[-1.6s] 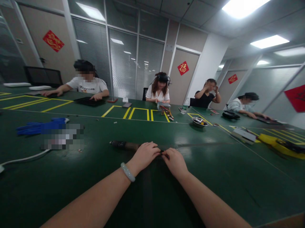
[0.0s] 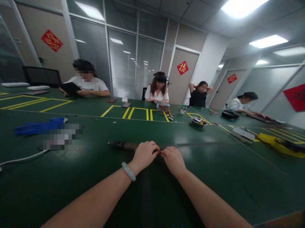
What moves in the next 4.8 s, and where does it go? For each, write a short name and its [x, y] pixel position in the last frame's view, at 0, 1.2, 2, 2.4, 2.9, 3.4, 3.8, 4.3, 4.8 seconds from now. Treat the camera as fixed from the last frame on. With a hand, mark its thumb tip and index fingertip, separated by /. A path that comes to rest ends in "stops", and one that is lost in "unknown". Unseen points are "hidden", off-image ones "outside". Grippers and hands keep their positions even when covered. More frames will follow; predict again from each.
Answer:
black corded electric screwdriver: [134, 148] [141, 150] [190, 154] [217, 157] [217, 157] [213, 155] [211, 154] [147, 153] [139, 152]
left hand: [159, 152]/[159, 152] [156, 150]/[159, 145] [159, 158]/[159, 147] [158, 159]/[159, 148] [156, 162]/[160, 149] [158, 158]/[159, 148] [159, 157]/[159, 146] [163, 161]/[163, 142] [156, 157]/[158, 145]
right hand: [163, 154]/[162, 155] [173, 155]/[170, 155] unknown

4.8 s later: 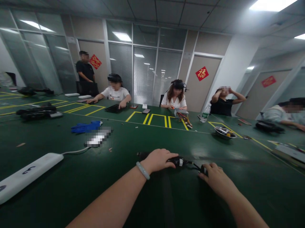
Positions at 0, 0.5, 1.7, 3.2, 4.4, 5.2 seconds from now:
black corded electric screwdriver: [161, 159] [152, 155] stops
left hand: [178, 168]/[179, 155] [162, 162]/[167, 152] [175, 165]/[176, 164] [176, 166]/[176, 164] [176, 166]/[175, 162] [177, 168]/[177, 160]
right hand: [200, 173]/[201, 167] [197, 168]/[198, 172] [184, 168]/[183, 168] [180, 167]/[180, 168] [181, 166]/[179, 167] [179, 165]/[178, 166]

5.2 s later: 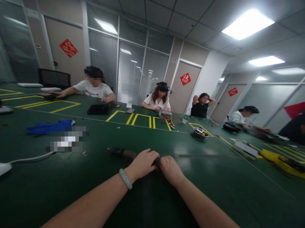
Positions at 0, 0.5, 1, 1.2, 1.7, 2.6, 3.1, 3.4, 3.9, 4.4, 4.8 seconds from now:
black corded electric screwdriver: [134, 156] [182, 161] [203, 165] [210, 166] [210, 165] [210, 165] [204, 162] [184, 156] [142, 158] [136, 153] [138, 153]
left hand: [158, 167]/[159, 160] [160, 165]/[163, 153] [159, 169]/[158, 156] [159, 169]/[159, 156] [154, 172]/[159, 159] [158, 169]/[159, 156] [158, 169]/[159, 155] [164, 170]/[165, 149] [162, 168]/[166, 152] [155, 163]/[157, 154] [156, 163]/[160, 158]
right hand: [160, 165]/[160, 165] [207, 169]/[206, 171] unknown

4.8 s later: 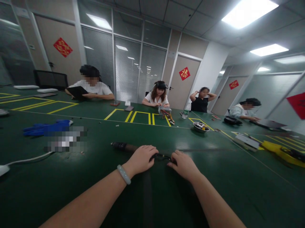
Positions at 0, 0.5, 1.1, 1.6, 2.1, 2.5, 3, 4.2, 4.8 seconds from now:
right hand: [169, 164]/[173, 161] [174, 164]/[173, 166] [165, 158]/[164, 160] [163, 160]/[163, 162] [164, 160]/[163, 162] [164, 159]/[164, 162] [164, 159]/[164, 162] [163, 157]/[162, 158] [164, 157]/[163, 159]

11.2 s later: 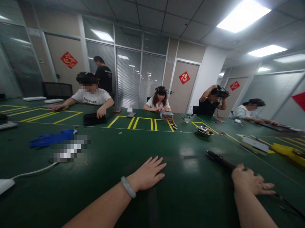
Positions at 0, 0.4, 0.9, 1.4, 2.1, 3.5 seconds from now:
black corded electric screwdriver: [234, 168] [226, 165] [165, 160] [140, 163] [138, 158] [136, 159]
left hand: [164, 176]/[168, 164] [165, 177]/[168, 164] [168, 177]/[170, 156] [163, 172]/[165, 157] [158, 167]/[162, 158] [159, 169]/[159, 163]
right hand: [244, 166]/[250, 173] [230, 159]/[234, 165] [173, 159]/[168, 155] [175, 170]/[182, 165] [175, 172]/[177, 170] [172, 168]/[171, 169]

